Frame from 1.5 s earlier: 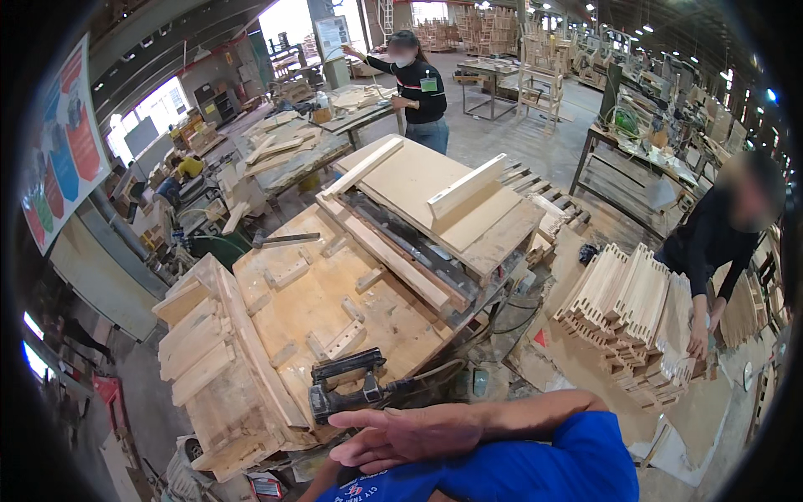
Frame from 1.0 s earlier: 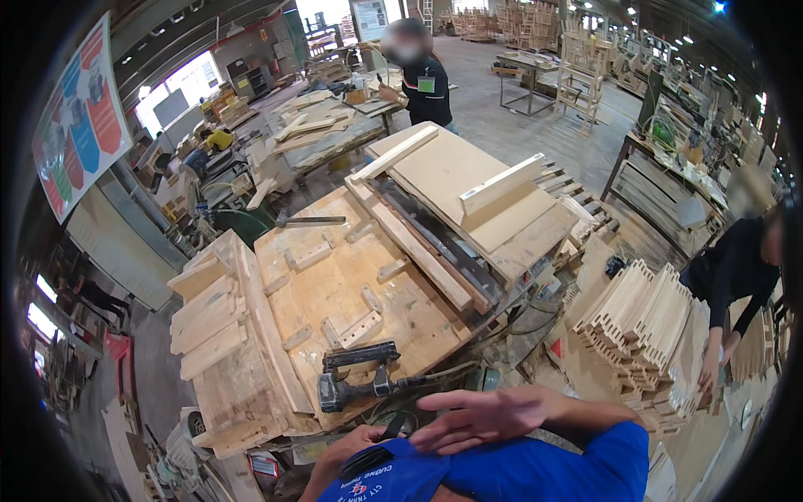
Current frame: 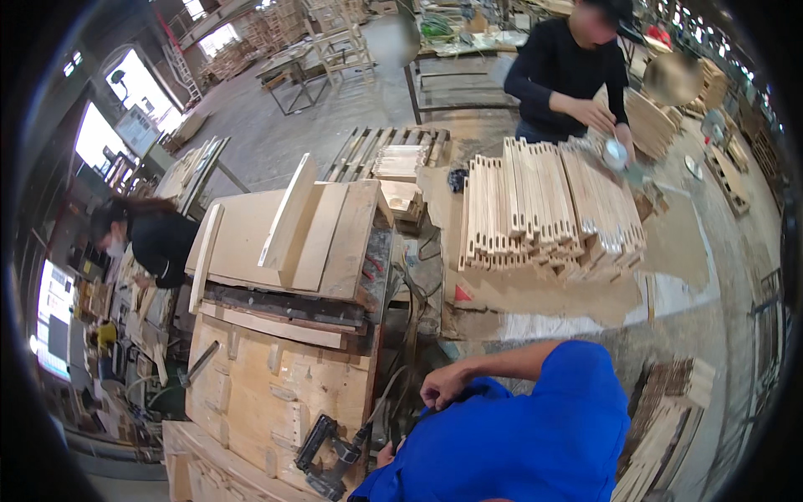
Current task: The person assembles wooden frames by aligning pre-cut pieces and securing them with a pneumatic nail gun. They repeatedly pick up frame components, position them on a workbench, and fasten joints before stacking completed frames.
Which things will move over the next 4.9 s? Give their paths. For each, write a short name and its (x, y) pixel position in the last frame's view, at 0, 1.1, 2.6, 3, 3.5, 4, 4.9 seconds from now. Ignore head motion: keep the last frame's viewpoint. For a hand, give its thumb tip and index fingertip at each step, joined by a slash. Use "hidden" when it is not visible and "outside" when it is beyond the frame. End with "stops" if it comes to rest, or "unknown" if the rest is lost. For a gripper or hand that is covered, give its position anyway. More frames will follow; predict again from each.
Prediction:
left hand: (408, 437)/(409, 431) (370, 478)/(377, 476) (341, 445)/(344, 438) (370, 428)/(372, 421) (495, 391)/(487, 384) (483, 409)/(476, 400) (492, 419)/(479, 414)
right hand: (440, 413)/(435, 410) (296, 300)/(298, 303) (364, 389)/(367, 387) (430, 389)/(431, 386) (532, 340)/(529, 338) (538, 344)/(539, 336) (560, 316)/(564, 311)

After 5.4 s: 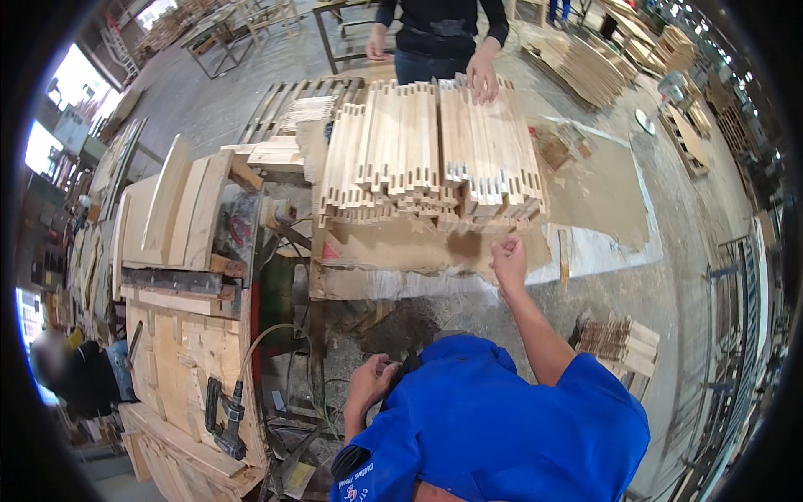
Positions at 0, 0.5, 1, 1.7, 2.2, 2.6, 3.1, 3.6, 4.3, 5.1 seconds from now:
bundle of slotted wooden rails: (483, 144) (483, 144) (483, 144) (479, 136) (487, 167) (499, 257) (462, 261) (179, 362) (153, 324) (126, 254)
left hand: (395, 366)/(385, 358) (404, 350)/(393, 340) (404, 360)/(394, 353) (403, 358)/(391, 349) (429, 324)/(425, 319) (473, 239)/(508, 249) (397, 267)/(453, 264) (159, 369)/(168, 339) (139, 322)/(152, 299) (132, 314)/(139, 305)
right hand: (492, 242)/(506, 235) (501, 209)/(546, 180) (517, 212)/(546, 184) (466, 200)/(507, 166) (478, 239)/(513, 211) (489, 352)/(523, 324) (449, 410)/(496, 390) (270, 438)/(239, 395) (184, 326)/(178, 347) (150, 265)/(141, 282)

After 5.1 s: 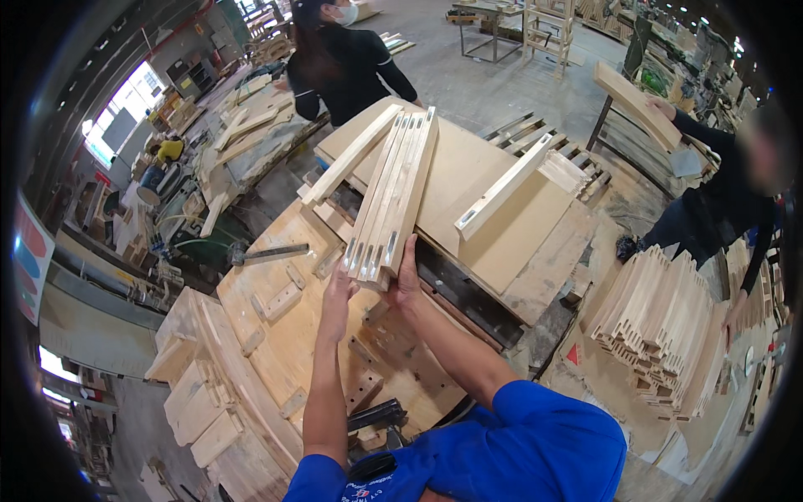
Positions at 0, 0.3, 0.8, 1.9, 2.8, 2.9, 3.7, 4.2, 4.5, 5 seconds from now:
bundle of slotted wooden rails: (394, 195) (402, 190) (395, 194) (390, 166) stops
left hand: (342, 268)/(347, 254) (393, 281)/(350, 246) (394, 279)/(347, 246) (380, 298)/(372, 284) (388, 371)/(378, 357) (387, 372)/(377, 358) (379, 406)/(369, 395) (351, 437)/(339, 425) (342, 454)/(331, 443) (349, 427)/(339, 415)
right hand: (415, 234)/(372, 232) (419, 229)/(392, 230) (402, 229)/(393, 239) (469, 370)/(464, 380) (473, 387)/(468, 388) (477, 384)/(471, 384) (499, 312)/(494, 302) (404, 301)/(397, 301) (387, 222)/(394, 231) (393, 208)/(393, 215)

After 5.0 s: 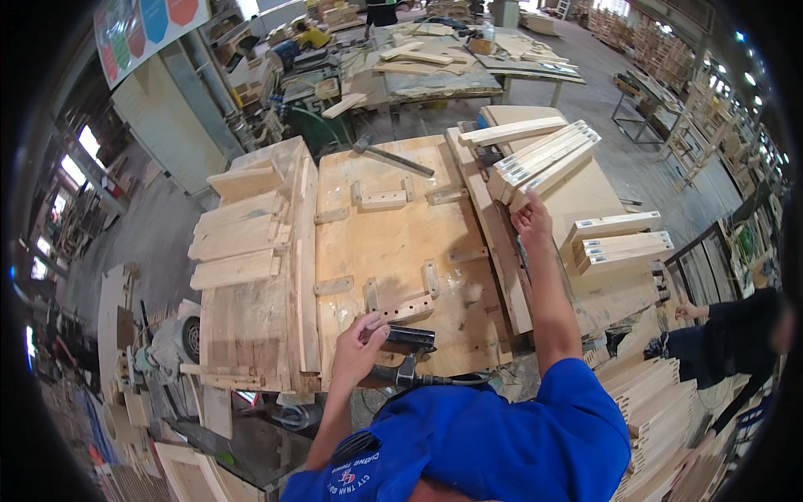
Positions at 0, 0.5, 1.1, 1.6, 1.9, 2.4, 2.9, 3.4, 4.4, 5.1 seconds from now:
curved slotted wooden rail: (556, 171) (506, 188) (337, 233) (324, 253) stops
flat wooden slat with tenons: (235, 269) (235, 269) (235, 269) (235, 269) (235, 269) (235, 269) (235, 269) (235, 269) (224, 277) (220, 290)
left hand: (384, 331)/(379, 317) (427, 265)/(418, 239) (350, 251)/(320, 232) (340, 263)/(315, 250) (334, 267)/(313, 253) (333, 259)/(323, 245) (344, 257)/(330, 252) (302, 269)/(293, 264) (278, 266)/(254, 262) (260, 307)/(236, 307)
right hand: (531, 187)/(523, 195) (464, 292)/(470, 264) (437, 365)/(341, 379) (476, 356)/(378, 374) (669, 381)/(662, 328) (532, 320)/(494, 295) (436, 360)/(432, 343) (462, 253)/(456, 253) (379, 344)/(376, 341) (373, 342)/(368, 339)

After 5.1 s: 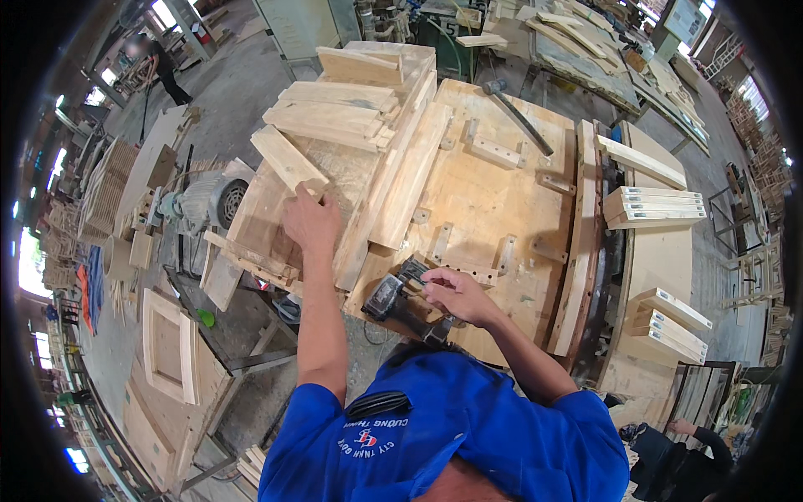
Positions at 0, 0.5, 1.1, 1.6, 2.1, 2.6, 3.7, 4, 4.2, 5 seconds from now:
curved slotted wooden rail: (414, 174) (414, 174) (414, 174) (414, 174) (414, 174) (418, 172) (418, 170) (419, 169) (420, 170) (393, 184)
flat wooden slat with tenons: (290, 163) (320, 188) (336, 218) (381, 255) (484, 245) (479, 251) (475, 249) (473, 246) (473, 249) (463, 250)
left hand: (326, 198)/(300, 188) (353, 245)/(321, 227) (355, 282)/(328, 264) (361, 336)/(349, 319) (425, 219)/(430, 223) (426, 194)/(422, 163) (422, 186)/(427, 157) (423, 186)/(427, 156) (423, 190)/(427, 159) (373, 137)/(374, 131)
right hand: (427, 290)/(423, 283) (411, 296)/(403, 290) (398, 281)/(390, 276) (382, 291)/(377, 282) (504, 273)/(511, 232) (495, 273)/(492, 239) (479, 273)/(481, 239) (480, 269)/(480, 235) (474, 273)/(479, 237) (468, 272)/(473, 232)

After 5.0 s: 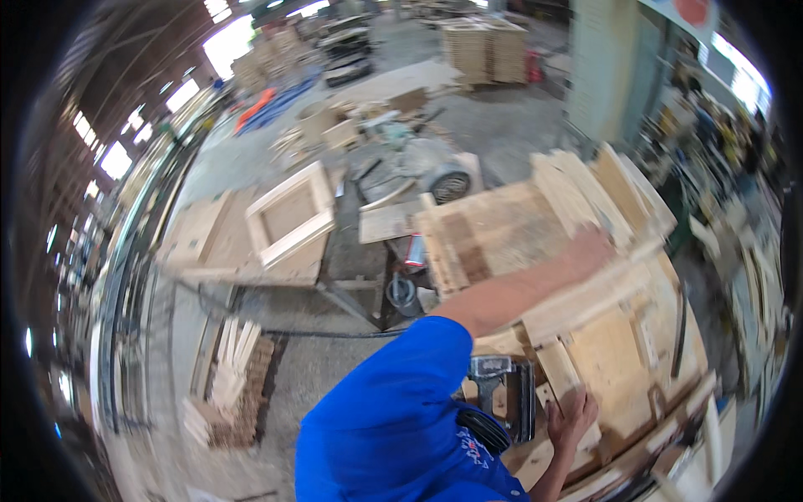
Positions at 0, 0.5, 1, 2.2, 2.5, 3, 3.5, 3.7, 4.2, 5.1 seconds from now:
curved slotted wooden rail: (587, 305) (587, 305) hidden (611, 305) (613, 304) (622, 314) (614, 321) stops
flat wooden slat with tenons: (575, 203) (577, 208) (642, 323) (663, 334) (663, 338) (669, 349) stops
curved slotted wooden rail: hidden hidden hidden hidden hidden hidden hidden hidden outside (633, 438)
left hand: (600, 257)/(603, 252) (617, 267)/(626, 245) (623, 290)/(624, 273) (592, 320)/(610, 307) (593, 320)/(610, 307) (597, 320)/(615, 307) (621, 501)/(634, 497) outside (655, 450)/(668, 459) (637, 437)/(627, 438)
right hand: (552, 407)/(585, 386) (608, 335)/(640, 308) (632, 366)/(662, 342) (652, 342)/(668, 327) (652, 337)/(667, 326) (640, 335)/(667, 334) (530, 499)/(542, 495) (515, 480)/(527, 474) outside (614, 442)/(628, 456)

